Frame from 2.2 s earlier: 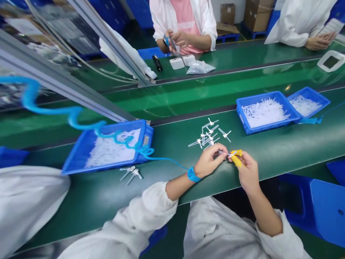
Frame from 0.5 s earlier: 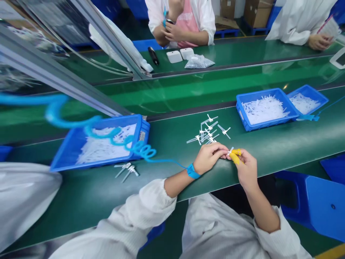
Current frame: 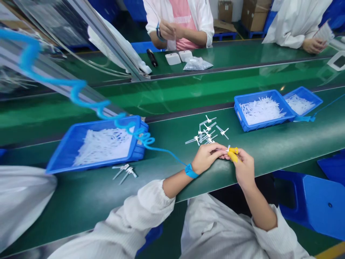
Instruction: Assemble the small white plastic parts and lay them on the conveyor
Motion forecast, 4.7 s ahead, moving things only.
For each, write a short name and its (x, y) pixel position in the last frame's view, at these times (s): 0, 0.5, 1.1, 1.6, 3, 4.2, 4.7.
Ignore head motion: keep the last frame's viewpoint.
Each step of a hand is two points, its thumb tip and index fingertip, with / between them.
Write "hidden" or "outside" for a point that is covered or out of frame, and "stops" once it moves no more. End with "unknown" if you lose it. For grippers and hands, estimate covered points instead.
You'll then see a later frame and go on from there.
right hand: (228, 153)/(228, 152) (227, 152)/(228, 155) (259, 113)/(257, 110) (257, 112)/(253, 110) (258, 108)/(255, 107) (228, 152)/(225, 153) (233, 148)/(234, 148)

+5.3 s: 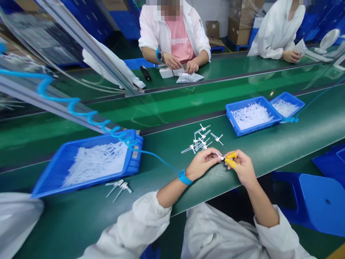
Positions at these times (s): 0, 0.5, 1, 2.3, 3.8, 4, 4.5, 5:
right hand: (225, 161)/(228, 160) (224, 161)/(228, 157) (224, 159)/(226, 153) (223, 160)/(226, 158) (221, 162)/(223, 164) (222, 161)/(223, 163) (221, 162)/(224, 161) (222, 160)/(221, 160)

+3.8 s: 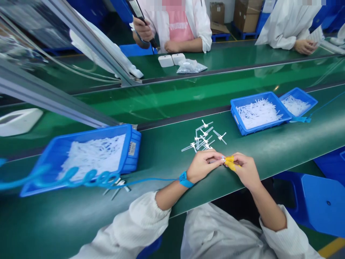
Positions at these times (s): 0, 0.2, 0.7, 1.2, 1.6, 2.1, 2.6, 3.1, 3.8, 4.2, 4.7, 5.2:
white plastic connector with clear tubes: (223, 160) (224, 160) (225, 158) (224, 156) (226, 161) (225, 162) (224, 162) (223, 157) (224, 161) (224, 159) (224, 163) (215, 139)
left hand: (226, 161)/(225, 160) (226, 161)/(225, 160) (227, 161)/(225, 159) (225, 159)/(224, 156) (227, 162)/(226, 156) (225, 160)/(227, 158) (225, 160)/(228, 158) (223, 156)/(225, 153) (224, 157)/(227, 155) (225, 158)/(228, 154) (225, 159)/(229, 157) (169, 120)/(173, 116)
right hand: (225, 163)/(226, 165) (225, 162)/(226, 164) (225, 164)/(227, 162) (226, 161)/(225, 161) (229, 161)/(228, 159) (226, 163)/(227, 163) (226, 160)/(226, 162) (226, 160)/(227, 157) (228, 159)/(227, 157) (226, 160)/(228, 157) (226, 160)/(226, 158) (224, 144)/(222, 140)

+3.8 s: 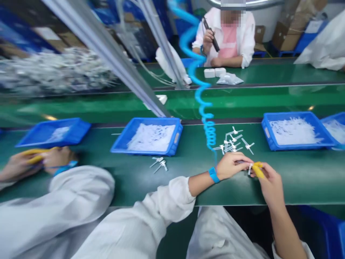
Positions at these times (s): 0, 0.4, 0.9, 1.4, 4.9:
white plastic connector with clear tubes: (250, 169) (249, 167) (249, 171) (245, 145) hidden
left hand: (252, 165)/(253, 164) (252, 166)/(254, 163) (252, 167)/(256, 166) (209, 121)/(211, 118) unknown
right hand: (254, 168)/(253, 166) (252, 168)/(253, 166) (252, 168)/(251, 167) (254, 152)/(251, 148) (249, 150)/(240, 143)

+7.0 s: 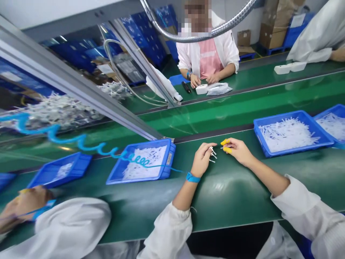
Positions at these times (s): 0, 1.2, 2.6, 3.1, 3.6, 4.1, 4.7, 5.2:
white plastic connector with clear tubes: (212, 153) (217, 150) (219, 152) (217, 150) (207, 158) (210, 156) (213, 154) (213, 154)
left hand: (212, 148)/(216, 145) (219, 153)/(217, 150) (219, 153)/(220, 153) (218, 152)/(219, 149) (206, 148)/(209, 141) (211, 153)/(214, 150) (191, 146)/(191, 139) (154, 157)/(155, 154)
right hand: (223, 150)/(222, 145) (219, 152)/(219, 146) (218, 154)/(224, 151) (219, 152)/(219, 150) (228, 143)/(225, 141) (225, 152)/(218, 148) stops

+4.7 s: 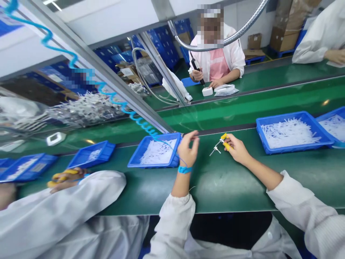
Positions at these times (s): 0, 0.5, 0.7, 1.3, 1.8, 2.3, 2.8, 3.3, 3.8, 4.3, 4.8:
white plastic connector with clear tubes: (216, 149) (216, 149) (216, 149) (216, 149) (216, 149) (223, 145) (222, 146) stops
short clear plastic tube: hidden hidden hidden (175, 145) (171, 147) (219, 143) (217, 144) (216, 145) (216, 146) stops
left hand: (197, 140)/(197, 134) (164, 150)/(166, 147) (166, 152)/(169, 150) (176, 146)/(176, 145) (175, 147)/(175, 147) (221, 144)/(220, 144) (220, 143)/(218, 144) (221, 144)/(219, 147) (222, 146)/(220, 147) stops

